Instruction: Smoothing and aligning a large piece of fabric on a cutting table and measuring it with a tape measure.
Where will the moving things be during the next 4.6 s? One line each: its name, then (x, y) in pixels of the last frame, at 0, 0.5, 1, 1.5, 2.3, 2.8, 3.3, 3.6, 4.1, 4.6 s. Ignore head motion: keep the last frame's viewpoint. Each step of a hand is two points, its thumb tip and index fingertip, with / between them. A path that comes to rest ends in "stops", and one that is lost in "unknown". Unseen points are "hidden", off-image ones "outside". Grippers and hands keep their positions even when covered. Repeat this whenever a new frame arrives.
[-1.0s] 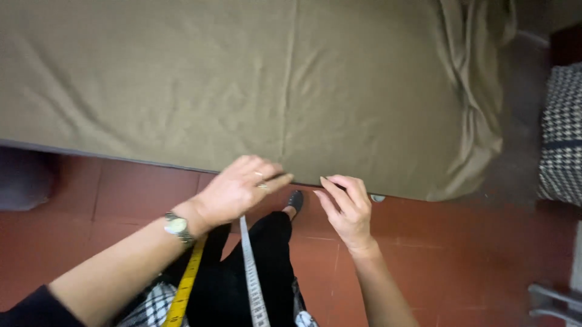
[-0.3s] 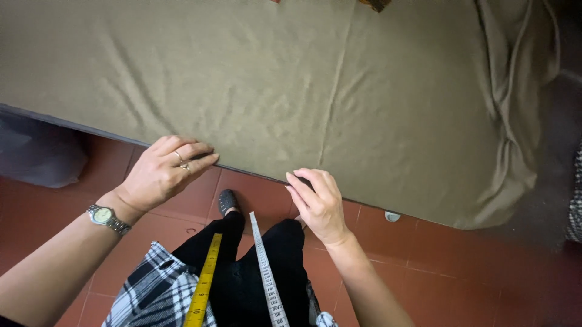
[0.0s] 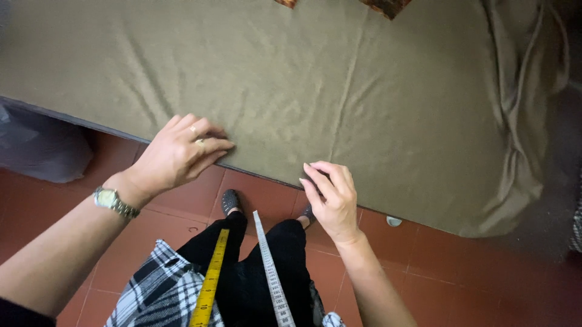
large olive-green fabric: (314, 80) (314, 77) (309, 83) (291, 74) (264, 66) (268, 64) (268, 65) (271, 65) (251, 62) (248, 59)
left hand: (227, 151)/(229, 145) (225, 145)/(235, 139) (208, 142)/(213, 124) (110, 115)/(116, 109) (127, 131)/(143, 127) (128, 129)/(143, 127) (112, 146)/(121, 115) (111, 145)/(119, 118) (66, 109)/(73, 76) (139, 75)/(128, 29)
right hand: (302, 179)/(304, 167) (299, 179)/(297, 170) (299, 174)/(297, 162) (253, 175)/(254, 161) (185, 168)/(186, 158) (191, 168)/(192, 156) (194, 165)/(192, 148) (195, 165)/(191, 151) (172, 155)/(175, 127) (146, 101)/(151, 61)

